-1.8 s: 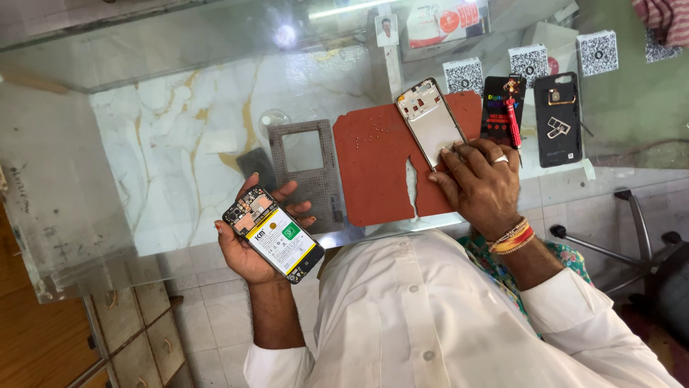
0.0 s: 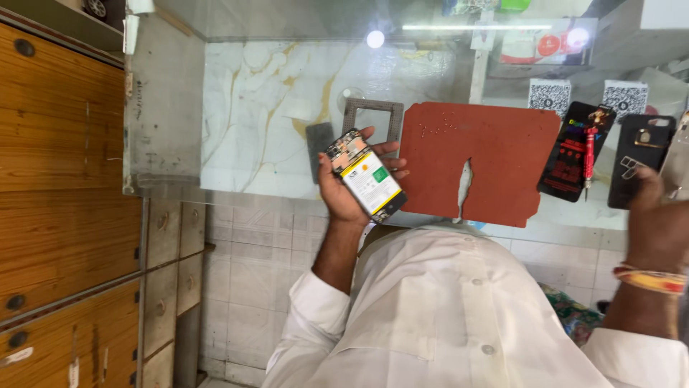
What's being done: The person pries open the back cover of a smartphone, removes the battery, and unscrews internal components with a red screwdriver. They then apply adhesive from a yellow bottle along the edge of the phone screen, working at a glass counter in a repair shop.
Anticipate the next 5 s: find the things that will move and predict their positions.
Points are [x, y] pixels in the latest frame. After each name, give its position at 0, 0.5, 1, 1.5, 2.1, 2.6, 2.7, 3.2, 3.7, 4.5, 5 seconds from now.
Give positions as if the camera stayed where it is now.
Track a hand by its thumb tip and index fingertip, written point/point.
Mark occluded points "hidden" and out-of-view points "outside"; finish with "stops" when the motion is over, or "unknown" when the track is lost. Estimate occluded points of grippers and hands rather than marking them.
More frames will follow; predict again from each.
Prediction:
opened smartphone with exposed battery: [365, 176] [353, 192] [351, 194] [349, 198] [343, 201] [348, 206] [350, 208] [371, 192] [418, 173] [457, 189] [462, 182]
small green sticker: [380, 175] [367, 191] [366, 192] [364, 197] [358, 198] [364, 206] [364, 206] [386, 188] [435, 173] [471, 194] [476, 188]
left hand: [317, 154]/[370, 128] [306, 169]/[359, 146] [306, 170]/[359, 148] [301, 177]/[354, 151] [294, 181]/[349, 155] [300, 185]/[355, 159] [302, 187]/[357, 160] [318, 173]/[375, 147] [364, 142]/[437, 130] [421, 150]/[489, 157] [424, 138]/[484, 154]

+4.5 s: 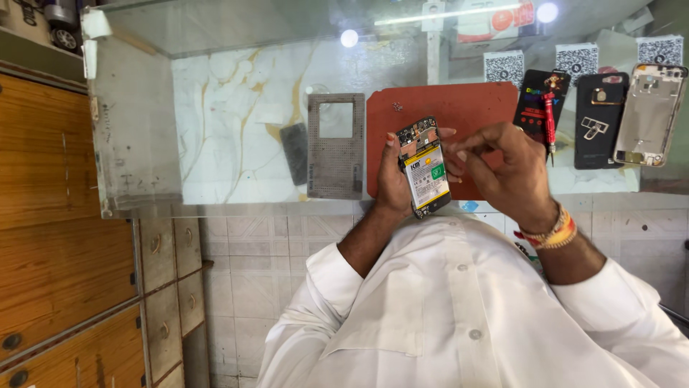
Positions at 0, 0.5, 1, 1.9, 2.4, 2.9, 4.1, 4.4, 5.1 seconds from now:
opened smartphone with exposed battery: [424, 168] [429, 161] [430, 154] [428, 157] [441, 148] [459, 140] [447, 151] [451, 151] [477, 130]
small green sticker: [438, 171] [443, 165] [443, 160] [442, 162] [458, 149] [475, 144] [459, 158] [462, 159] hidden
left hand: [383, 133]/[451, 132] [386, 122]/[445, 130] [390, 114]/[444, 117] [386, 115]/[457, 121] [388, 117]/[458, 103] [419, 128]/[483, 109] [415, 137]/[458, 127] [418, 132]/[474, 144] [499, 161]/[462, 117]
right hand: [470, 151]/[481, 141] [457, 134]/[464, 130] [454, 130]/[457, 135] [480, 136]/[491, 131] [436, 203]/[483, 140] [451, 184]/[491, 140] [482, 130]/[482, 135] [487, 126]/[487, 130] [492, 131]/[500, 130]

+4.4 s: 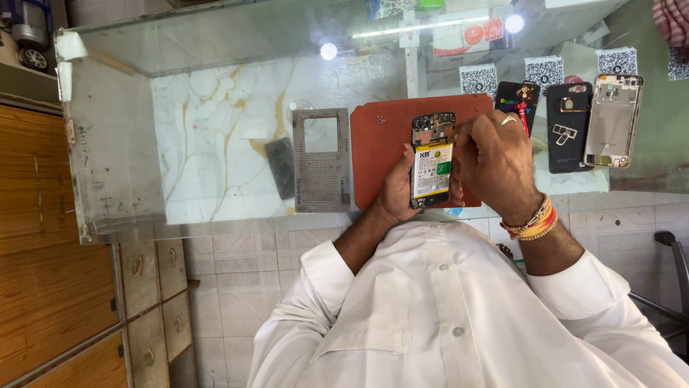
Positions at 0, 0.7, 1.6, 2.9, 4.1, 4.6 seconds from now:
opened smartphone with exposed battery: [433, 161] [456, 140] [426, 157] [418, 142] [419, 154] [398, 146]
small green sticker: [444, 168] hidden [437, 166] [433, 148] [435, 159] [413, 150]
left hand: [401, 144]/[454, 154] [478, 170]/[442, 129] [394, 139]/[451, 142] [385, 125]/[445, 119] [388, 134]/[448, 130] [356, 131]/[426, 116]
right hand: [465, 138]/[465, 141] [470, 141]/[478, 140] [468, 136]/[471, 135] [448, 190]/[448, 185] [467, 177]/[475, 182] [516, 147]/[526, 150]

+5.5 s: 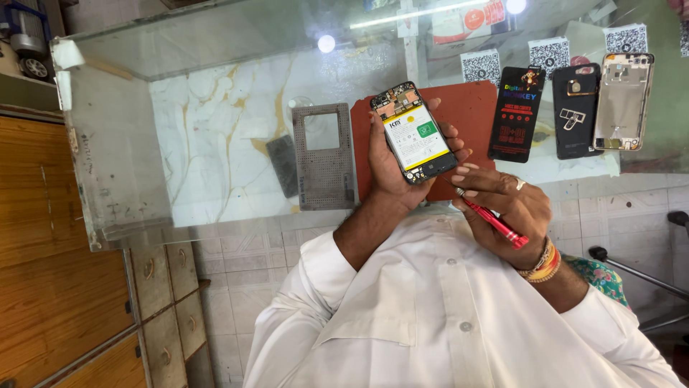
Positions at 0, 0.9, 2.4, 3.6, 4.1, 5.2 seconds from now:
opened smartphone with exposed battery: [413, 134] [416, 134] [420, 155] [428, 167] [435, 173] [445, 177]
red screwdriver: [493, 221] [490, 218] [497, 128] [551, 122] stops
small green sticker: [426, 129] [430, 132] [435, 161] hidden hidden hidden
left hand: [366, 115]/[435, 101] [369, 116]/[438, 104] [381, 134]/[450, 135] [405, 136]/[454, 146] [412, 146]/[455, 156] [428, 141]/[471, 168]
right hand: [454, 197]/[475, 196] [448, 197]/[469, 196] [490, 144]/[502, 147] [444, 199]/[441, 181] [447, 201]/[443, 183] [470, 189]/[465, 187]

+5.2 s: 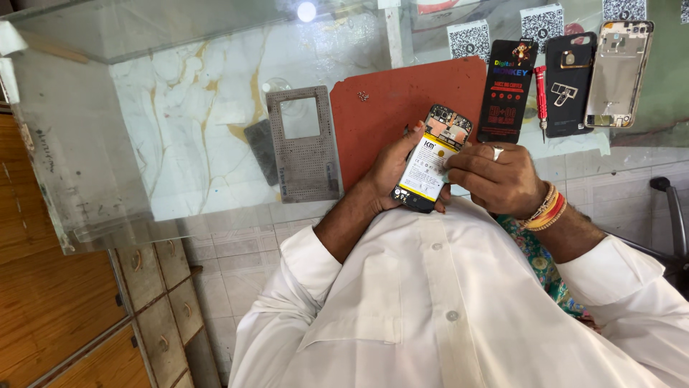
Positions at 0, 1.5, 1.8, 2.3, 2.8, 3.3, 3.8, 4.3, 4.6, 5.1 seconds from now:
opened smartphone with exposed battery: [432, 160] [424, 155] [417, 159] [408, 166] [387, 149] [372, 162] [368, 169] [395, 162] [470, 164] [506, 190]
small green sticker: hidden [424, 151] [422, 152] [443, 140] [465, 129] [453, 139] [443, 149] stops
left hand: [414, 122]/[458, 149] [412, 128]/[408, 91] [406, 132]/[417, 98] [397, 141]/[410, 126] [350, 125]/[380, 96] [332, 131]/[368, 96] [326, 134]/[365, 100] [350, 125]/[410, 104] [436, 116]/[493, 114] [503, 131]/[540, 159]
right hand: [457, 173]/[452, 172] [432, 147]/[424, 142] [424, 159]/[419, 149] [459, 133]/[461, 136] [472, 137]/[466, 127] [449, 155]/[451, 137] [475, 158]/[475, 146] [503, 171]/[518, 173] [533, 235]/[578, 186] [565, 252]/[610, 206]

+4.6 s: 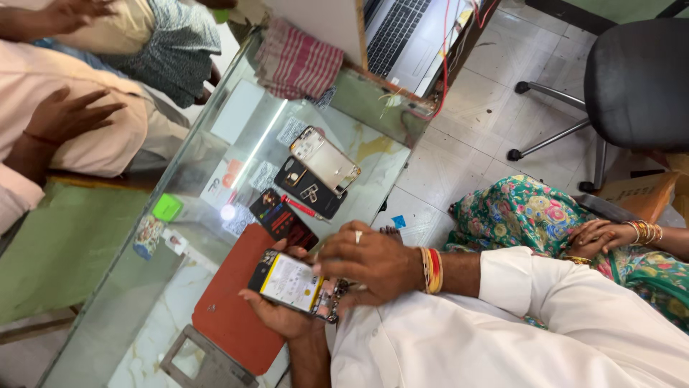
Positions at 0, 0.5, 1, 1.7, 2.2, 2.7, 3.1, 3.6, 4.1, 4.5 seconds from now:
opened smartphone with exposed battery: [298, 286] [352, 263] [394, 218] [521, 29] [542, 3] outside outside outside outside outside
left hand: [238, 293]/[281, 245] [304, 241]/[352, 223] [346, 191]/[390, 181] [474, 2]/outside outside outside outside outside outside outside
right hand: [340, 314]/[320, 269] [378, 295]/[364, 247] [423, 224]/[419, 174] [568, 27]/[565, 25] [583, 18]/[573, 24] outside outside outside outside outside

